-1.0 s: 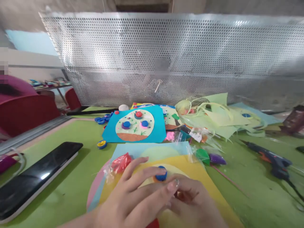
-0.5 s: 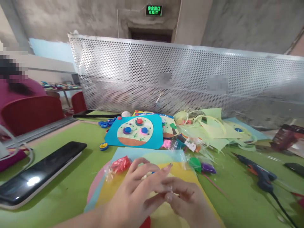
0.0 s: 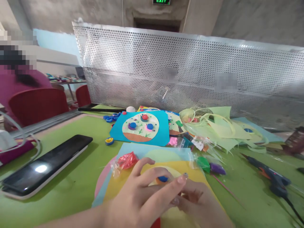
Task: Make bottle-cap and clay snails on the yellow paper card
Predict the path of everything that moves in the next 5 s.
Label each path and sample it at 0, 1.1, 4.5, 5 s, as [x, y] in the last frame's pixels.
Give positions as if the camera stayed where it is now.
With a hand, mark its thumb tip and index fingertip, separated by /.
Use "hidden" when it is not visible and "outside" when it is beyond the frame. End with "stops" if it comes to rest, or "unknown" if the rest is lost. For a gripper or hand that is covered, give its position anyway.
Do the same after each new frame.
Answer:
left hand: [167, 192]/[181, 183] [160, 171]/[159, 146] [147, 166]/[165, 155] [144, 171]/[163, 150]
right hand: [167, 195]/[163, 195] [177, 176]/[178, 183] [174, 174]/[173, 181] unknown

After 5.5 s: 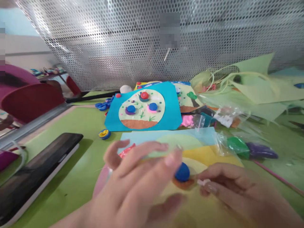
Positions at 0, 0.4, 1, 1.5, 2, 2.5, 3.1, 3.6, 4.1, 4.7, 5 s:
small white clay ball: [200, 182] [202, 210] [203, 186] [196, 165] [198, 165] [201, 167] [202, 169] stops
right hand: [199, 183]/[201, 187] [201, 216]/[202, 224] [219, 196]/[206, 190] [192, 168]/[195, 175] [194, 165]/[197, 174] [196, 166]/[199, 177] [198, 168]/[201, 179] stops

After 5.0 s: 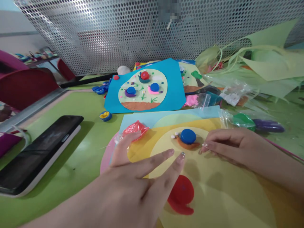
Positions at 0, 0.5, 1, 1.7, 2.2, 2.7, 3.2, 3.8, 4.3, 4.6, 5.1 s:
small white clay ball: [203, 145] [203, 145] [204, 156] hidden hidden hidden [158, 182] stops
small white clay ball: hidden hidden hidden hidden [197, 178] [191, 177] [172, 169] [164, 170] [167, 167] [169, 166] [164, 166]
right hand: [200, 144]/[203, 154] [199, 143]/[202, 153] [201, 158]/[205, 165] [200, 191]/[205, 206] [199, 184]/[194, 184] [197, 191]/[186, 189] [205, 167]/[199, 178] [199, 168]/[202, 182] [197, 194]/[193, 198] [202, 182]/[194, 183] [203, 183]/[196, 185]

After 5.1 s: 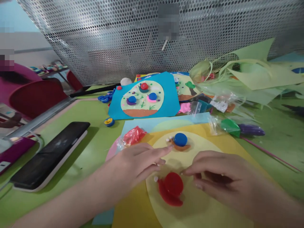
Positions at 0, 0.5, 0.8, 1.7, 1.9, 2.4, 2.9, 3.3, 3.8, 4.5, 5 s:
bag of pink clay: [185, 108] [185, 108] [185, 108] [185, 108] [185, 108] [185, 108] [185, 108] [185, 108] [185, 108] [185, 108] [199, 104]
small white clay ball: [159, 165] [162, 175] hidden hidden hidden hidden [152, 179] stops
left hand: [157, 167]/[173, 148] [156, 174]/[175, 151] [165, 170]/[176, 153] [145, 171]/[170, 156] [143, 172]/[169, 152] [136, 176]/[169, 150] [114, 116]/[125, 108] [147, 142]/[147, 119] [142, 134]/[143, 124] [138, 133]/[142, 125] [154, 134]/[155, 128]
right hand: [190, 178]/[184, 180] [189, 179]/[189, 186] [189, 180]/[185, 187] [189, 176]/[186, 186] [191, 177]/[190, 189] [191, 174]/[189, 188] [200, 142]/[191, 145] [189, 143]/[184, 143] [186, 129]/[183, 136] [199, 111]/[194, 109] [219, 102]/[209, 114]

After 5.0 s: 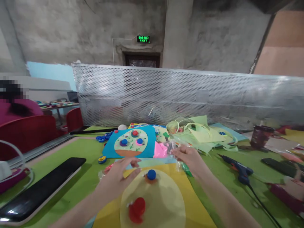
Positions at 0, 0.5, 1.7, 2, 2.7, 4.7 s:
bag of pink clay: [161, 150] [139, 168] [135, 160] [130, 158] stops
bag of teal clay: [172, 152] [172, 152] [177, 149] [163, 151] [152, 166] [155, 176]
right hand: [170, 150]/[170, 157] [153, 165]/[155, 180] [179, 149]/[177, 145] [167, 152]/[168, 147] [159, 167]/[161, 156] [153, 179]/[150, 164]

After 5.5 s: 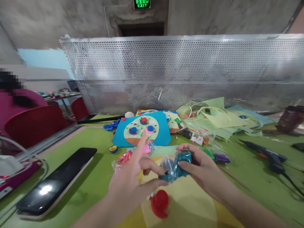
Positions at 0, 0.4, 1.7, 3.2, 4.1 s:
bag of teal clay: [181, 165] [183, 166] [187, 168] [197, 157] [200, 148]
piece of teal clay: [164, 177] [164, 170] [147, 164] [155, 164] [153, 156]
left hand: [164, 176]/[160, 152] [165, 179]/[150, 137] [153, 151]/[158, 160] [162, 163]/[163, 170] [155, 150]/[155, 154]
right hand: [176, 162]/[177, 152] [175, 177]/[173, 154] [181, 158]/[178, 161] [191, 137]/[194, 149] [191, 133]/[194, 141]

